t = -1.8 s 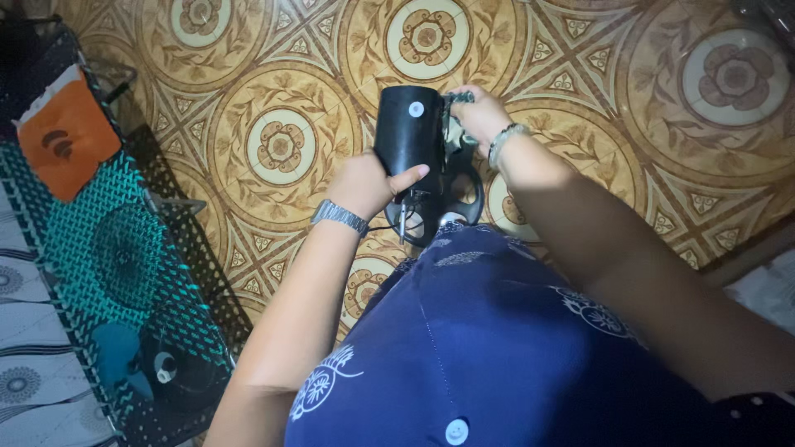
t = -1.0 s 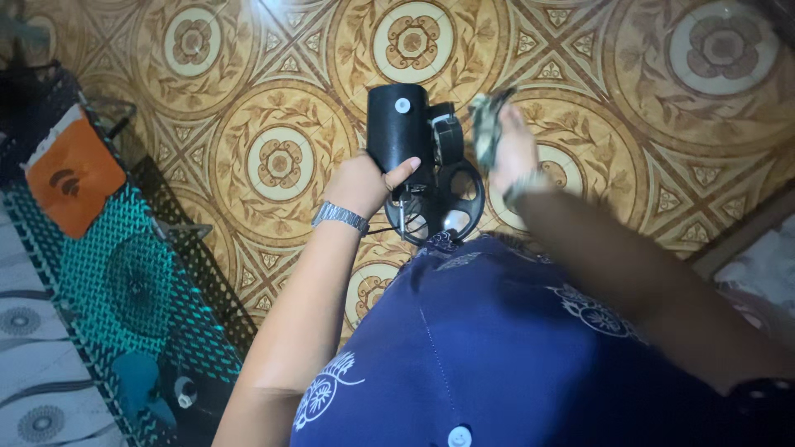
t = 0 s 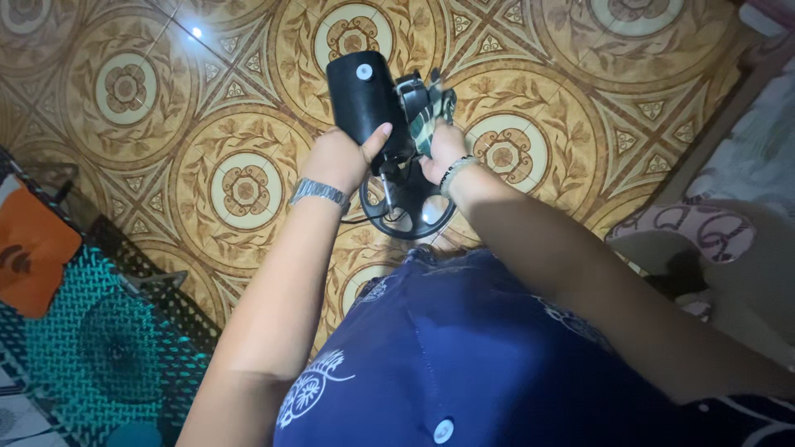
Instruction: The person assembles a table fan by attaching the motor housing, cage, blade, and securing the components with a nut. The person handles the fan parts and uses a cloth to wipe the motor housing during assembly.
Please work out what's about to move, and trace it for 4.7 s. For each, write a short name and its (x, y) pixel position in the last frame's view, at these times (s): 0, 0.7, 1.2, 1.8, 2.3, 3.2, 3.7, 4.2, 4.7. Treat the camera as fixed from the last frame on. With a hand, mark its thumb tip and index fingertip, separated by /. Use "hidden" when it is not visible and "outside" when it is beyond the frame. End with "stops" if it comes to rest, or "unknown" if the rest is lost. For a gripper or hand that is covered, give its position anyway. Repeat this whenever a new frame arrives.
black fan motor on stand: (371, 114) (378, 107) (376, 97) (385, 74) (389, 98) (439, 176) (458, 207) (463, 217) (452, 196)
camouflage cloth: (432, 114) (435, 141) (390, 185) (368, 101) (356, 113) (460, 146) (517, 181) (489, 189) (523, 199)
left hand: (390, 130)/(344, 148) (380, 128)/(357, 158) (379, 119)/(365, 154) (403, 172)/(383, 160) (397, 159)/(371, 160) (463, 200)/(393, 179) (479, 231)/(407, 209) (485, 243)/(411, 223) (476, 221)/(401, 203)
right hand: (438, 118)/(427, 118) (429, 139)/(417, 139) (394, 182)/(386, 171) (374, 139)/(340, 119) (368, 132)/(363, 127) (459, 133)/(434, 132) (509, 173)/(484, 177) (468, 188)/(451, 190) (491, 179)/(492, 198)

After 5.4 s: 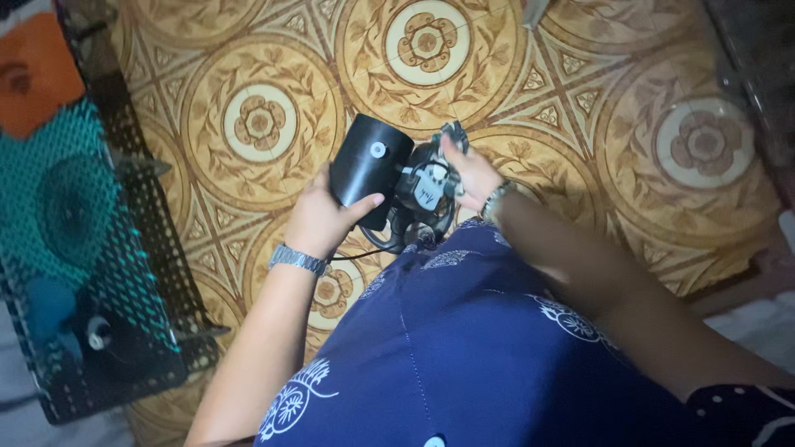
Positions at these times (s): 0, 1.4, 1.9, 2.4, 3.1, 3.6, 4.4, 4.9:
black fan motor on stand: (371, 169) (356, 83) (360, 78) (352, 84) (339, 97) (331, 112) (405, 62) (404, 103)
camouflage cloth: (447, 151) (399, 104) (414, 129) (396, 93) (422, 58) (342, 119) (382, 44) (358, 86)
left hand: (380, 200)/(322, 163) (370, 120)/(319, 117) (375, 126)/(298, 90) (371, 126)/(297, 104) (358, 142)/(310, 126) (366, 167)/(324, 141) (348, 187)/(338, 171) (342, 187)/(336, 172)
right hand: (446, 134)/(436, 144) (407, 112)/(406, 82) (416, 123)/(413, 121) (416, 109)/(400, 80) (435, 74)/(433, 48) (370, 149)/(328, 122) (376, 122)/(384, 97) (366, 112)/(377, 83)

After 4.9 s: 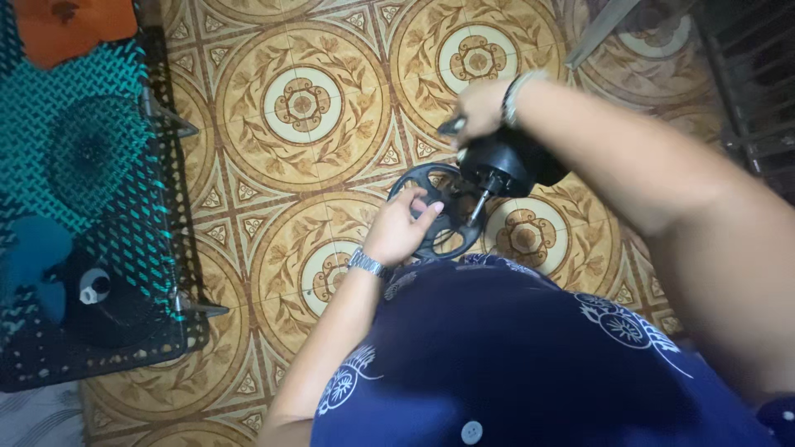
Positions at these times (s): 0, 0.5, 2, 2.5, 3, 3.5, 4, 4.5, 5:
black fan motor on stand: (509, 151) (449, 229) (446, 235) (470, 213) (515, 135) stops
camouflage cloth: (455, 127) (414, 197) (482, 198) (438, 199) (489, 269) (553, 230) (541, 112) (532, 125) (533, 145)
left hand: (438, 209)/(423, 195) (455, 252)/(389, 211) (444, 267)/(386, 227) (444, 251)/(378, 202) (416, 285)/(403, 254) (265, 297)/(230, 264) (333, 289)/(337, 288) (434, 256)/(403, 244) (469, 187)/(467, 185)
right hand: (457, 151)/(468, 130) (412, 215)/(408, 205) (517, 217)/(482, 196) (454, 219)/(443, 201) (492, 257)/(475, 246) (553, 217)/(550, 199) (552, 98)/(551, 84) (532, 115)/(526, 107) (536, 131)/(522, 115)

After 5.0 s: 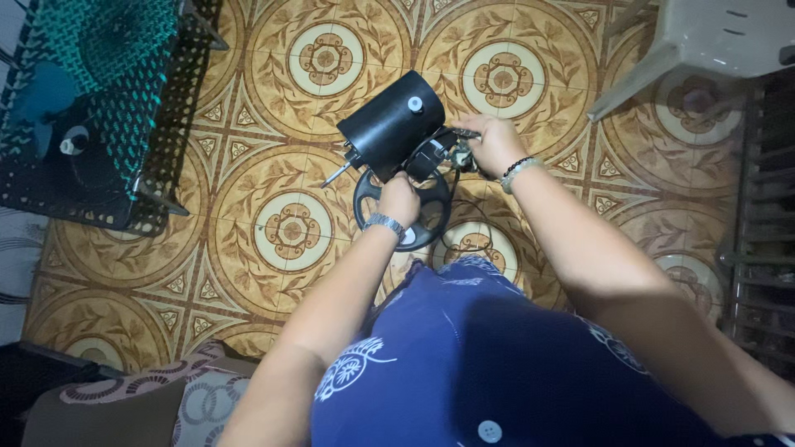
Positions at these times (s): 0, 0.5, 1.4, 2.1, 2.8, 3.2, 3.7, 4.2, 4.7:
camouflage cloth: (465, 154) (461, 162) (263, 270) (98, 428) outside outside outside (34, 270) outside
black wire fan cage: (124, 27) (124, 27) (124, 27) (124, 27) (124, 27) (124, 27) (124, 27) (124, 27) (135, 200)
left hand: (407, 186)/(409, 183) (403, 177)/(401, 172) (280, 275)/(265, 242) (125, 392)/(113, 381) (13, 389)/(8, 388) outside (62, 326)/(51, 327) (124, 314)/(108, 301) (95, 308)/(103, 312)
right hand: (469, 139)/(456, 122) (462, 139)/(445, 123) (259, 261)/(259, 249) (99, 382)/(111, 380) (26, 364)/(34, 361) (32, 309)/(44, 309) (122, 251)/(127, 253) (185, 217)/(192, 218) (179, 187)/(189, 192)

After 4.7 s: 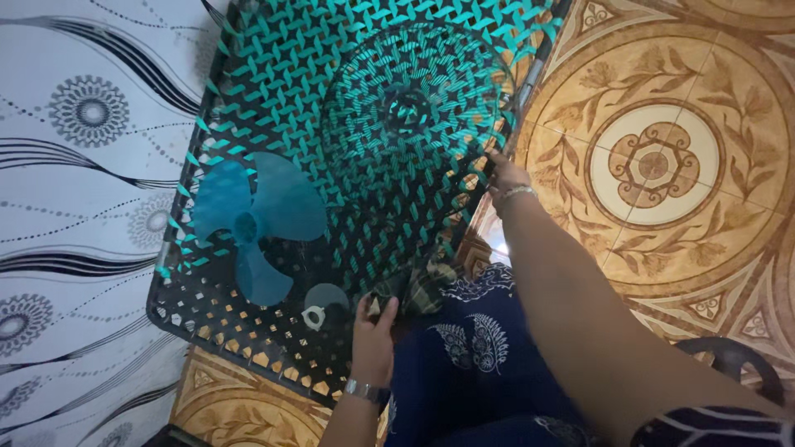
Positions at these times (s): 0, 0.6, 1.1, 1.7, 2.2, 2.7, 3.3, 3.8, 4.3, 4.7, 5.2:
camouflage cloth: (416, 288) (545, 226) stops
black wire fan cage: (412, 112) (522, 314) hidden hidden hidden hidden hidden outside outside outside outside
left hand: (391, 302)/(380, 290) (378, 223)/(386, 221) (521, 392)/(500, 292) outside outside outside outside outside unknown
right hand: (493, 144)/(494, 153) (612, 197)/(588, 194) (704, 407)/(715, 410) outside outside outside outside outside unknown

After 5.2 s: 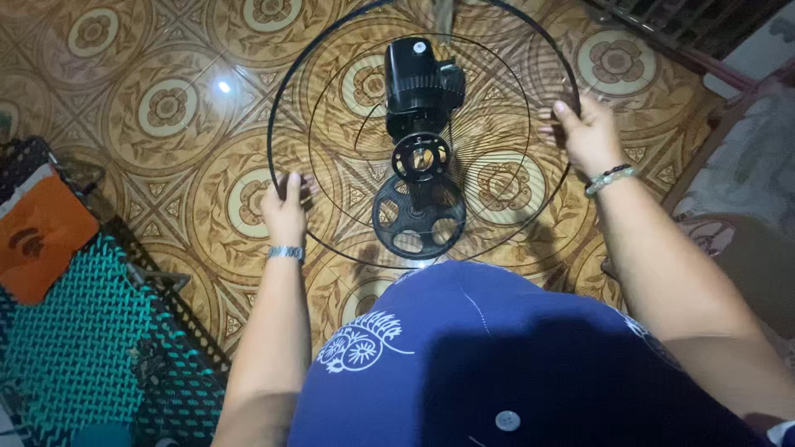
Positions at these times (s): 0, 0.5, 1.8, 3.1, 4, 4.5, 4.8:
black wire fan cage: (422, 149) (422, 161) (425, 137) (432, 148) (437, 142) (434, 140) (430, 140)
left hand: (295, 176)/(296, 174) (305, 140)/(306, 141) (328, 102)/(329, 85) (337, 103)/(340, 88) (347, 126)/(351, 99) (339, 141)/(346, 109) (369, 136)/(362, 112)
right hand: (557, 104)/(549, 104) (455, 140)/(451, 103) (440, 162)/(443, 146) (427, 180)/(423, 179) (435, 175)/(440, 153) (435, 175)/(437, 139) (440, 175)/(435, 140)

